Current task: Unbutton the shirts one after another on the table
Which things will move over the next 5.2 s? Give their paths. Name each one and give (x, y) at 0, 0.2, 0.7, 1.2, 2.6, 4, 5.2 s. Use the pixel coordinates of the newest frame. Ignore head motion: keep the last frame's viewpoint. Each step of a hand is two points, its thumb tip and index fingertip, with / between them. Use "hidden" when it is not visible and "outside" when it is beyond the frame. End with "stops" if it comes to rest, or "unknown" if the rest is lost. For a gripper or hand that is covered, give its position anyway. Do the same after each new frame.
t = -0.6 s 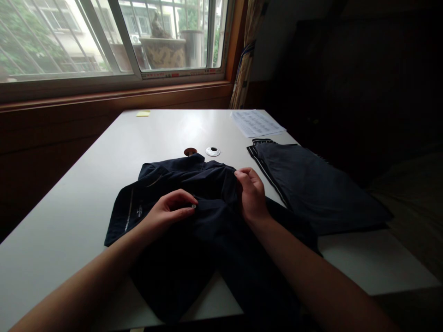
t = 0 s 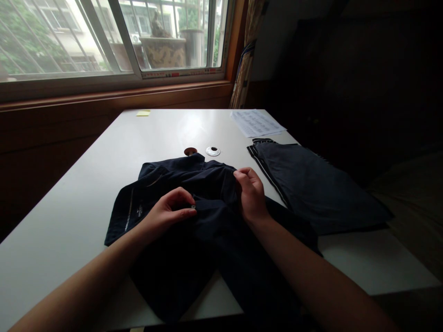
navy blue polo shirt: (204, 231) (204, 231) (204, 230) (203, 230) (196, 240) stops
left hand: (196, 212)/(192, 205) (196, 211)/(193, 205) (195, 207)/(195, 206) (194, 204)/(192, 204) (177, 208)/(182, 196) (201, 213)/(203, 213) (202, 213)/(203, 213)
right hand: (237, 171)/(237, 177) (236, 171)/(237, 177) (236, 172)/(236, 177) (221, 178)/(222, 177) (210, 202)/(210, 203) (209, 211)/(208, 209) (208, 206)/(206, 206)

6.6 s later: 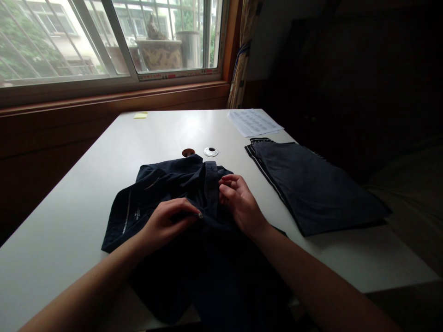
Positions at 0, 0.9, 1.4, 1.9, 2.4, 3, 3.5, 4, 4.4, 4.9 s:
left hand: (196, 218)/(200, 216) (196, 219)/(200, 216) (194, 218)/(200, 211) (182, 199)/(185, 189) (160, 184)/(163, 178) (167, 192)/(171, 193) (190, 210)/(194, 206) (200, 212)/(199, 217) stops
right hand: (223, 186)/(224, 180) (213, 193)/(211, 196) (222, 185)/(223, 191) (235, 174)/(233, 171) (205, 213)/(210, 204) (212, 208)/(208, 207) (206, 209)/(205, 213) (208, 205)/(209, 212) (204, 211)/(202, 206) (206, 211)/(201, 207)

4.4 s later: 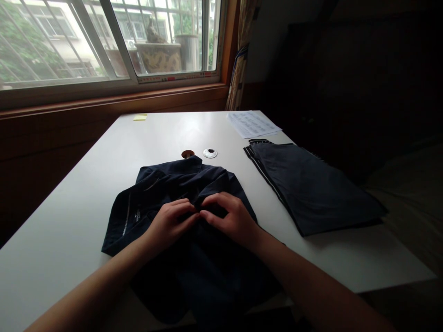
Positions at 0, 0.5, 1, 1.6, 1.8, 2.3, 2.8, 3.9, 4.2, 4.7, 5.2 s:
left hand: (201, 215)/(197, 220) (200, 215)/(199, 219) (200, 216)/(199, 220) (200, 215)/(201, 217) (199, 215)/(201, 215) (198, 216)/(201, 217) (198, 216)/(202, 216) (193, 214)/(197, 210) (196, 216)/(202, 208) (192, 214)/(198, 210) (182, 207)/(189, 204)
right hand: (204, 212)/(202, 207) (206, 212)/(201, 208) (206, 209)/(206, 213) (206, 208)/(206, 212) (205, 209)/(204, 213) (203, 208)/(203, 210) (205, 207)/(205, 210) (222, 185)/(221, 188) (229, 182)/(227, 185) (240, 177)/(237, 179) (251, 172)/(249, 173)

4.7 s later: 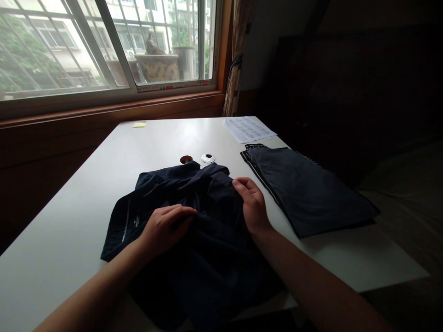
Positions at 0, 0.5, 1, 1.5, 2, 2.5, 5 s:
navy blue polo shirt: (192, 243) (194, 239) (193, 240) (194, 238) (193, 245) (193, 247) (157, 236)
left hand: (190, 218)/(197, 214) (181, 212)/(187, 208) (182, 212)/(188, 208) (169, 201)/(172, 199) (188, 221)/(197, 216) (169, 200)/(177, 194) (27, 213)/(19, 222)
right hand: (236, 181)/(234, 183) (246, 176)/(245, 177) (246, 176)/(244, 177) (255, 171)/(253, 171) (223, 193)/(218, 186) (211, 224)/(211, 226) (231, 181)/(227, 180)

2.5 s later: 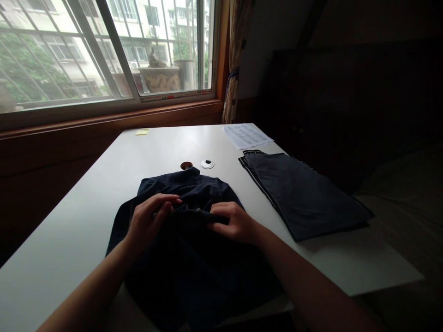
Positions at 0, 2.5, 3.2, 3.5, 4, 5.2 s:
navy blue polo shirt: (192, 249) (157, 243) (160, 243) (174, 191) (173, 222) (47, 235)
left hand: (170, 204)/(178, 198) (37, 217)/(29, 226) (167, 225)/(167, 182) (148, 179)/(151, 181) (171, 158)/(169, 139) (78, 206)/(61, 201)
right hand: (210, 227)/(210, 229) (230, 186)/(225, 186) (225, 158)/(218, 156) (258, 139)/(253, 133) (172, 211)/(169, 185) (167, 229)/(158, 220)

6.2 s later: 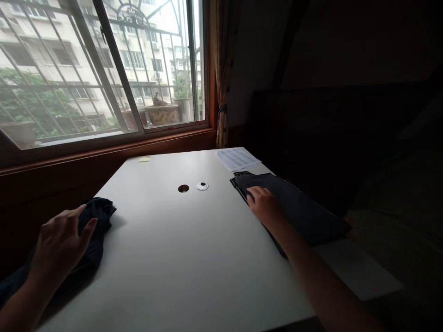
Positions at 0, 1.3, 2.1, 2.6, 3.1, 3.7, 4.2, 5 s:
navy blue polo shirt: (76, 251) (55, 259) stops
dark gray polo shirt: (294, 207) (250, 212) (207, 196) (179, 186) (185, 233) (182, 240) (199, 250) (199, 259)
left hand: (106, 226)/(99, 205) (186, 234)/(189, 219) unknown
right hand: (248, 197)/(246, 190) (214, 209)/(217, 221) unknown

